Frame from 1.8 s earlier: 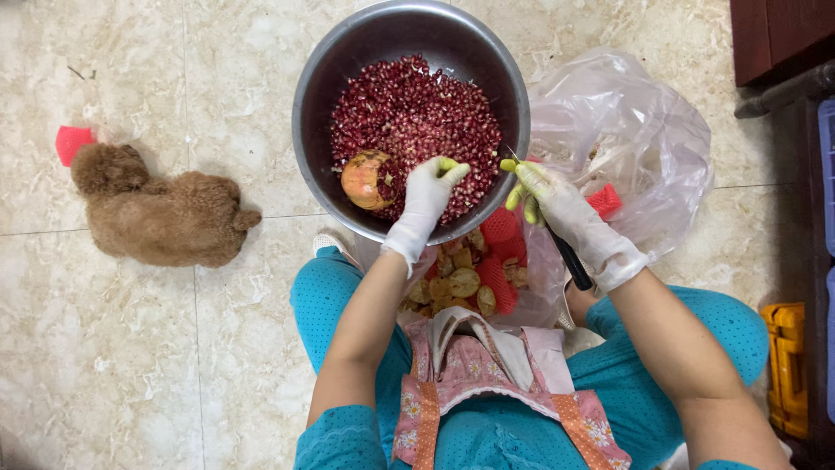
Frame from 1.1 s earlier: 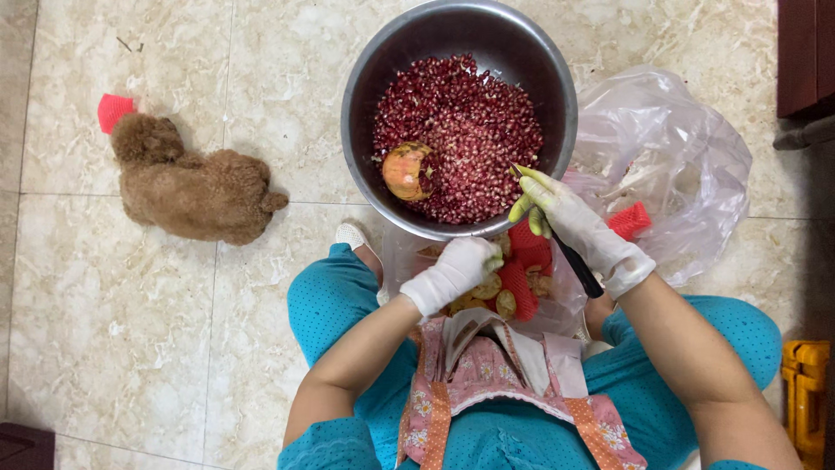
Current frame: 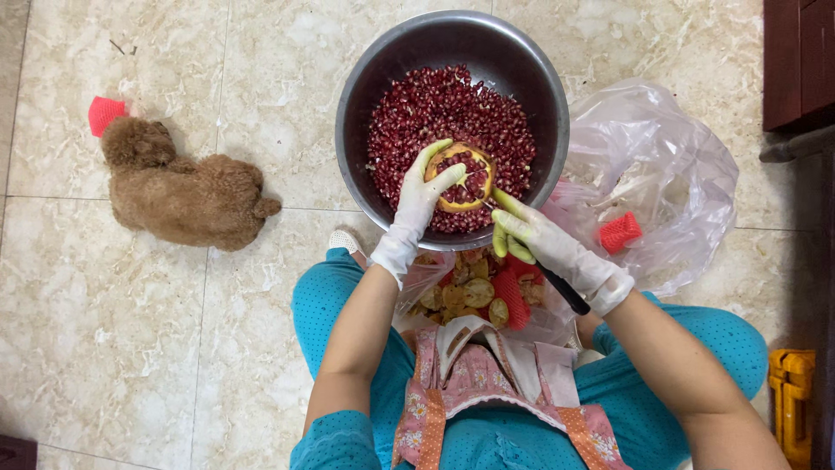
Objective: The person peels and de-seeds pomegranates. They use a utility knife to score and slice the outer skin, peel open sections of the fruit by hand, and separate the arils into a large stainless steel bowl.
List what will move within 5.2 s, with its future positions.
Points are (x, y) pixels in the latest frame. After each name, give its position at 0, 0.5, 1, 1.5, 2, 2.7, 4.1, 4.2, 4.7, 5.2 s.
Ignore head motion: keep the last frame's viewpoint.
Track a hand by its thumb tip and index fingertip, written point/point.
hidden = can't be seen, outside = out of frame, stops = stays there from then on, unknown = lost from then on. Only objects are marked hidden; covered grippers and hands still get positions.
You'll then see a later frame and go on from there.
left hand: (460, 170)/(452, 143) (468, 175)/(458, 144) (433, 161)/(467, 163) (465, 167)/(433, 136) (438, 158)/(462, 153) (463, 171)/(440, 144) (466, 178)/(434, 141) (467, 178)/(439, 138) (446, 170)/(468, 161) (459, 174)/(435, 148)
right hand: (497, 214)/(489, 190) (498, 216)/(491, 183) (506, 220)/(502, 179) (491, 214)/(483, 182) (495, 218)/(503, 165) (497, 214)/(487, 179) (500, 208)/(487, 180) (499, 210)/(489, 180) (503, 217)/(502, 165) (500, 219)/(492, 183)

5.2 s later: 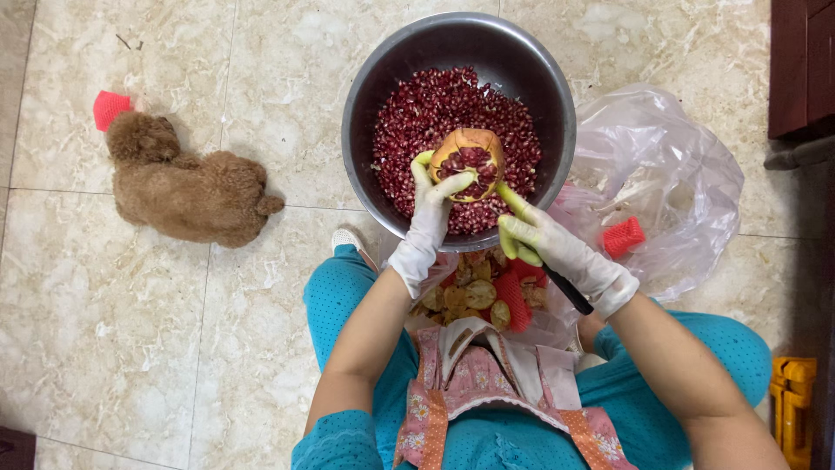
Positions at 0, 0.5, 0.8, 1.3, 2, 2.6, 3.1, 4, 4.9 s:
black-handled knife: (539, 264) (545, 261) (541, 262) (535, 265) (519, 255) (508, 248) (504, 235) (520, 222) (533, 235)
left hand: (463, 174)/(440, 148) (482, 184)/(459, 146) (449, 163)/(478, 161) (460, 169)/(440, 147) (441, 164)/(471, 167) (490, 171)/(461, 150) (493, 173)/(453, 145) (458, 161)/(454, 150) (482, 175)/(452, 146)
right hand: (504, 220)/(496, 184) (502, 213)/(496, 187) (505, 220)/(502, 172) (497, 218)/(489, 183) (499, 226)/(506, 172) (498, 157)/(493, 155) (506, 141)/(489, 173) (489, 172)/(493, 163) (501, 167)/(502, 154)

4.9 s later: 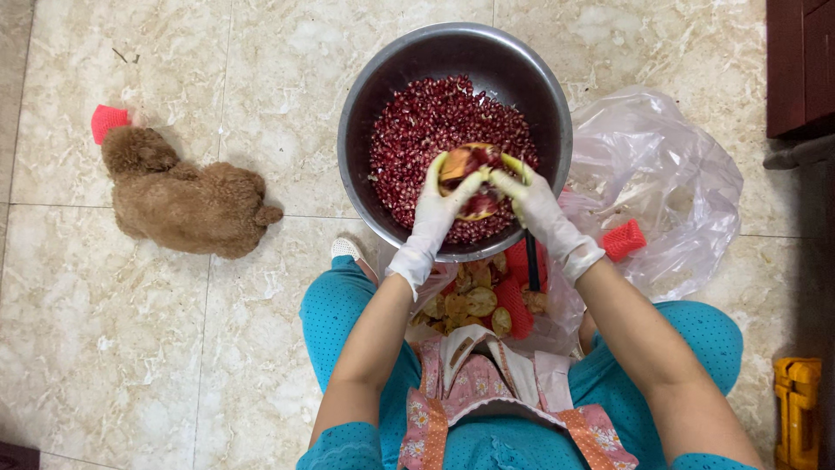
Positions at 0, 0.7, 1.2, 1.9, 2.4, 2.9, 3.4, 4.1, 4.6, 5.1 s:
yellow-orange pomegranate: (475, 180) (475, 183) (477, 183) (469, 183) (465, 190) (468, 148) (456, 150) (447, 144) (449, 149) (453, 144)
black-handled knife: (530, 242) (525, 219) (525, 221) (558, 236) (548, 290) (588, 258) (514, 210) (471, 172) (468, 205) (472, 202)
pale pomegranate pith core: (484, 174) (477, 182) (479, 187) (500, 189) hidden hidden hidden hidden hidden hidden
left hand: (478, 183)/(448, 154) (464, 172)/(455, 158) (468, 172)/(457, 158) (430, 166)/(440, 160) (513, 208)/(488, 182) (481, 158)/(466, 148) (427, 162)/(446, 164) (437, 153)/(452, 150) (439, 156)/(456, 144) (439, 146)/(456, 136)
right hand: (497, 175)/(498, 161) (484, 186)/(485, 166) (479, 188)/(480, 175) (520, 198)/(515, 189) (511, 295)/(502, 276) (620, 209)/(572, 230) (515, 278)/(505, 214) (463, 227)/(457, 216) (475, 224)/(468, 224) (478, 226)/(468, 231)

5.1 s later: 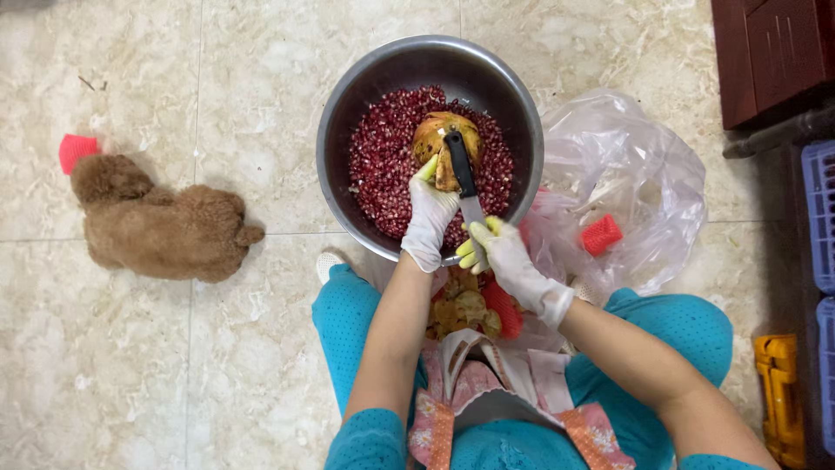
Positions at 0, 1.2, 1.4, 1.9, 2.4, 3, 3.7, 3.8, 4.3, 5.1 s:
yellow-orange pomegranate: (445, 148) (447, 166) (448, 166) (435, 152) (430, 154) (435, 147) (435, 154) stops
black-handled knife: (470, 198) (474, 184) (487, 178) (472, 189) (488, 161) (500, 171) (460, 211) (463, 189) (466, 200) (474, 193)
left hand: (431, 150)/(447, 140) (436, 169)/(444, 160) (433, 173)/(439, 164) (419, 160)/(433, 154) (417, 160)/(436, 153) (424, 155)/(442, 148) (424, 157)/(439, 153) (428, 157)/(439, 155) (430, 165)/(445, 155) (435, 158)/(440, 149)
right hand: (477, 220)/(467, 227) (488, 198)/(473, 210) (496, 195)/(480, 203) (484, 209)/(470, 222) (480, 220)/(467, 227) (486, 219)/(475, 225) (472, 235)/(466, 248) (478, 226)/(468, 234) (483, 223)/(469, 231) (494, 206)/(481, 215)

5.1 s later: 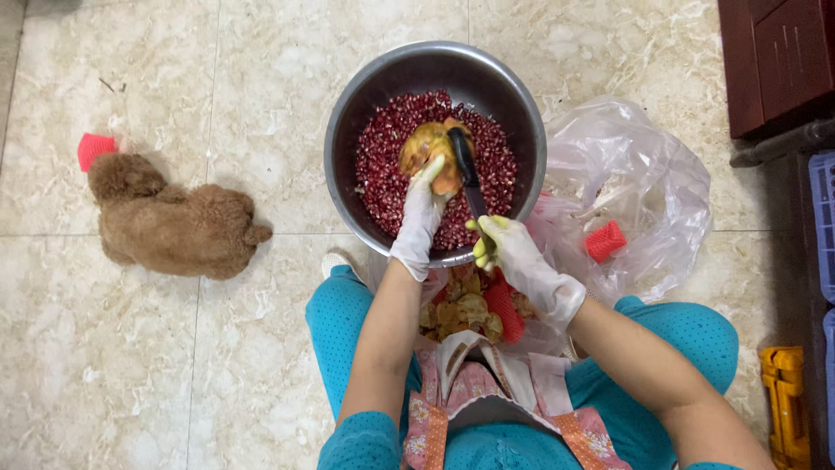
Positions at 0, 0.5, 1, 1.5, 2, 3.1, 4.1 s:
yellow-orange pomegranate: (436, 154) (443, 156) (433, 151) (427, 151) (435, 154) (441, 149) (434, 135)
black-handled knife: (474, 193) (538, 143) (470, 192) (464, 178) (457, 204) (468, 197) (483, 178)
left hand: (436, 157)/(441, 148) (424, 165)/(433, 155) (418, 154)/(426, 146) (418, 154)/(433, 147) (418, 152)/(436, 147) (436, 162)/(436, 155) (430, 157)/(425, 140)
right hand: (494, 207)/(481, 216) (508, 198)/(491, 202) (481, 219)/(468, 231) (476, 223)/(464, 227) (474, 230)/(463, 238) (490, 215)/(478, 221) (492, 206)/(479, 214)

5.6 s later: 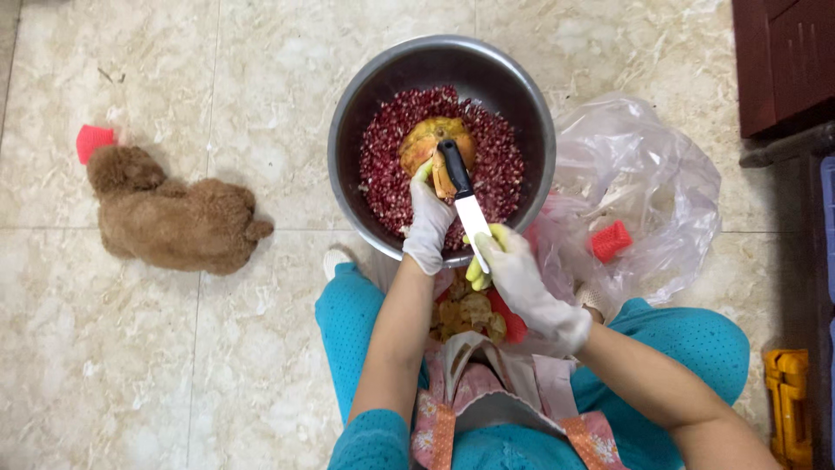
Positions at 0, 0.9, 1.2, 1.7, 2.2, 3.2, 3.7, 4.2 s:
yellow-orange pomegranate: (437, 151) (436, 143) (435, 147) (439, 145) (443, 148) (449, 149) (445, 145) (454, 144)
black-handled knife: (467, 202) (476, 185) (477, 185) (471, 194) (495, 162) (493, 175) (481, 169) (482, 192)
left hand: (428, 149)/(443, 142) (442, 162)/(449, 157) (443, 163)/(452, 158) (425, 148)/(445, 149) (422, 154)/(432, 143) (434, 156)/(447, 150) (435, 161)/(449, 153) (450, 162)/(458, 149)
right hand: (478, 232)/(467, 238) (497, 218)/(484, 226) (498, 225)/(486, 230) (493, 219)/(486, 228) (504, 201)/(491, 206) (484, 232)/(472, 232) (486, 227)/(477, 229) (495, 222)/(485, 225)

